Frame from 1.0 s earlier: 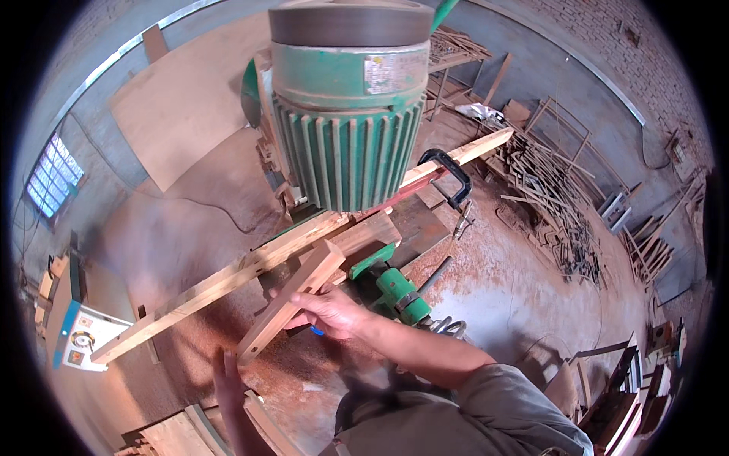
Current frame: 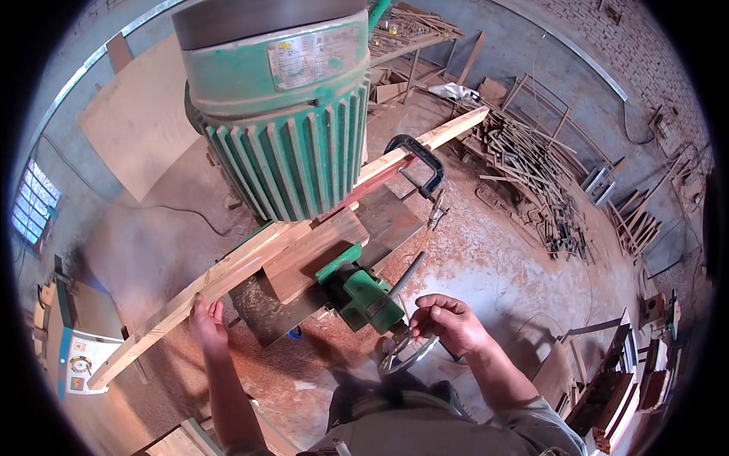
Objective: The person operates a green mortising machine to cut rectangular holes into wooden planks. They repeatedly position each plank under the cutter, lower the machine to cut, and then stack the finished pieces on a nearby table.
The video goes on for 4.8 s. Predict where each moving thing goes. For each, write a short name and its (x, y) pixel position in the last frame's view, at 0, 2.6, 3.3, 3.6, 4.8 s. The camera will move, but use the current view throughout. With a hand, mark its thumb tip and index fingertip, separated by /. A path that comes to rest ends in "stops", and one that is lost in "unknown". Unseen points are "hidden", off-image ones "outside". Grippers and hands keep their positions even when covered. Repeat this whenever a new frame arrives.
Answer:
long green feed lever with white grip: (379, 11) outside (521, 59) (525, 80) (483, 186)
green ribbed mortiser motor head: (285, 114) (285, 119) (287, 121) (288, 123) (281, 142)
left hand: (198, 297)/(201, 293) (213, 295)/(217, 295) stops

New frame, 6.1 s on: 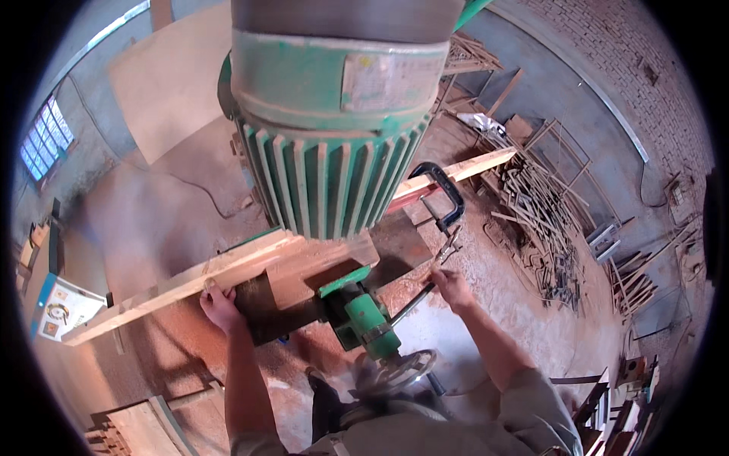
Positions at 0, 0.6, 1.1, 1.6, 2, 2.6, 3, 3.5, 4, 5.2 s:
short wooden plank with mortise holes: (260, 263) (220, 284) (452, 401) outside outside outside hidden hidden hidden hidden
left hand: (209, 284)/(212, 285) (182, 327)/(188, 324) (370, 428)/(367, 408) outside/(491, 453) (474, 450)/(479, 440) (328, 439)/(326, 439) outside (308, 444)/(310, 446) (323, 455)/outside outside
right hand: (438, 265)/(433, 276) (482, 366)/(472, 372) (454, 429)/(449, 403) outside outside outside (498, 438)/(492, 439) (464, 290)/(463, 276) (447, 239)/(443, 232) (440, 234)/(434, 225)

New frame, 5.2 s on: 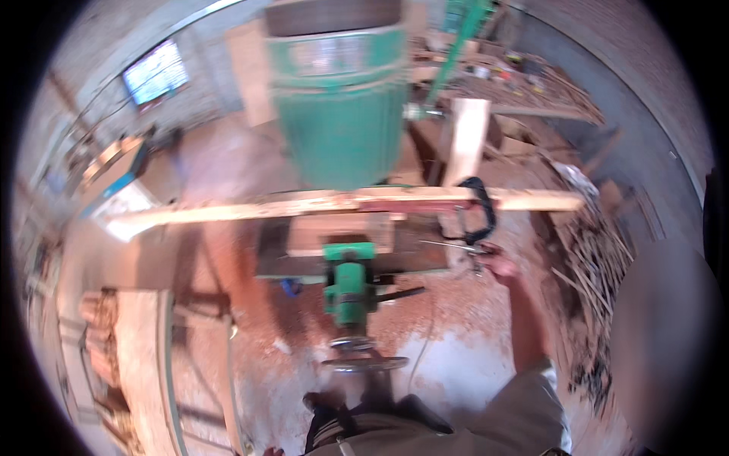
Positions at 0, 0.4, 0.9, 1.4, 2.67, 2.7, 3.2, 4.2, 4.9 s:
short wooden plank with mortise holes: hidden (115, 438) (115, 438) (115, 438) (115, 438) (115, 438) (121, 441) (123, 362) (221, 301)
left hand: (275, 439)/(276, 437) (293, 443)/(287, 439) (251, 436)/(251, 435) (212, 430)/(213, 430) (136, 417)/(137, 414) (134, 422)/(135, 420) (134, 449)/(140, 452) (157, 399)/(161, 393) (167, 291)/(179, 290)
right hand: (476, 258)/(475, 248) (503, 258)/(501, 250) (434, 364)/(429, 375) (333, 370)/(334, 374) (268, 380)/(270, 383) (265, 378)/(267, 382) (246, 369)/(249, 372) (146, 391)/(147, 378) (243, 326)/(243, 306)

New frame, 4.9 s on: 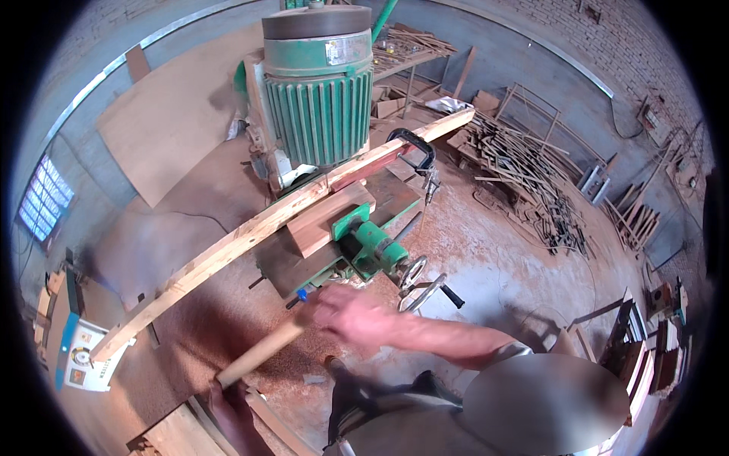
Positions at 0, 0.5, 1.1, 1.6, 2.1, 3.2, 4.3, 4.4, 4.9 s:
short wooden plank with mortise holes: (271, 344) (264, 240) (277, 233) (283, 233) (284, 233) (278, 239) stops
long green feed lever with white grip: (385, 14) (385, 14) (385, 14) (385, 14) (385, 14) hidden (465, 104) (466, 114) (462, 134)
green ribbed mortiser motor head: (319, 87) (319, 87) (319, 87) (319, 87) (319, 87) hidden (320, 102) (316, 107) (308, 116)
left hand: (210, 383)/(218, 374) (212, 268)/(218, 265) (232, 256)/(234, 256) (240, 250)/(241, 252) (248, 253)/(246, 250) (240, 253)/(242, 256) stops
right hand: (326, 329)/(315, 309) (404, 293)/(404, 284) (442, 260)/(439, 254) (439, 221)/(427, 231) (304, 275)/(318, 275) unknown

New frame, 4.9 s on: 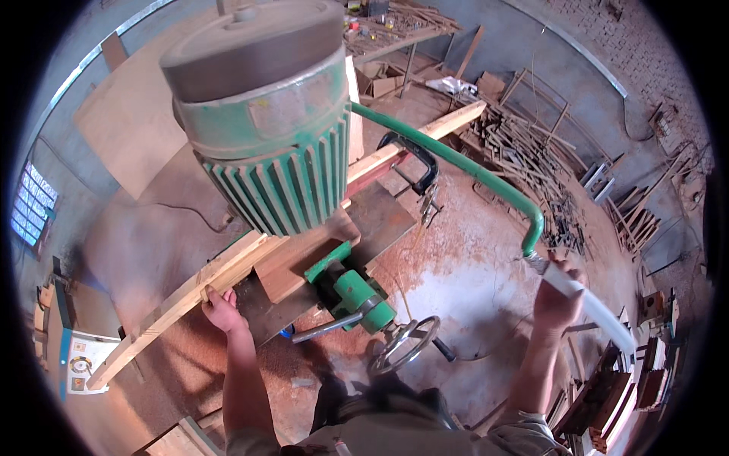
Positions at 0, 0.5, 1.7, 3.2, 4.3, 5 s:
short wooden plank with mortise holes: (248, 262) (251, 259) (150, 333) (244, 265) (255, 262) (252, 260)
long green feed lever with white grip: (484, 177) outside outside hidden hidden hidden
green ribbed mortiser motor head: (267, 135) (264, 114) stops
left hand: (209, 286)/(210, 287) (209, 288)/(211, 289) (133, 341)/(127, 333) (191, 299)/(194, 294) (215, 291)/(214, 284) (210, 289)/(213, 289)
right hand: (586, 293)/(577, 277) outside (269, 352)/(259, 316) (422, 312)/(411, 309) (284, 344)/(292, 342) unknown

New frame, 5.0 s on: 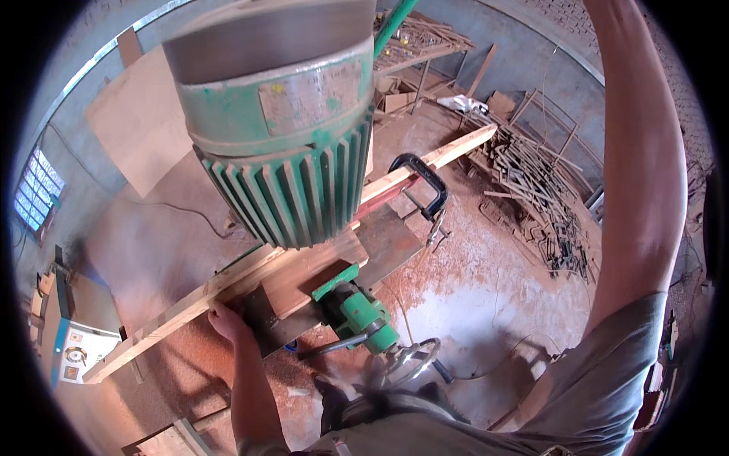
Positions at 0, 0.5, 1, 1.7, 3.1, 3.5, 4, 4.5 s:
short wooden plank with mortise holes: (259, 274) (258, 277) (257, 278) (255, 279) (257, 275) (206, 303) (259, 319) (484, 433)
long green feed lever with white grip: hidden (509, 56) (520, 115) (500, 196) (384, 7) (384, 7) hidden hidden
green ribbed mortiser motor head: (284, 148) (284, 152) (288, 157) (283, 164) (285, 144) (285, 144) (285, 144) hidden
metal vise locking lever: (333, 345) (333, 345) (333, 345) (333, 345) (396, 306) (407, 294) (407, 294) hidden
left hand: (215, 299)/(218, 299) (214, 298)/(218, 299) (214, 297)/(217, 299) (214, 298)/(218, 300) (218, 297)/(223, 298) (169, 347)/(175, 349) (235, 370)/(240, 365) (425, 453)/(422, 432)

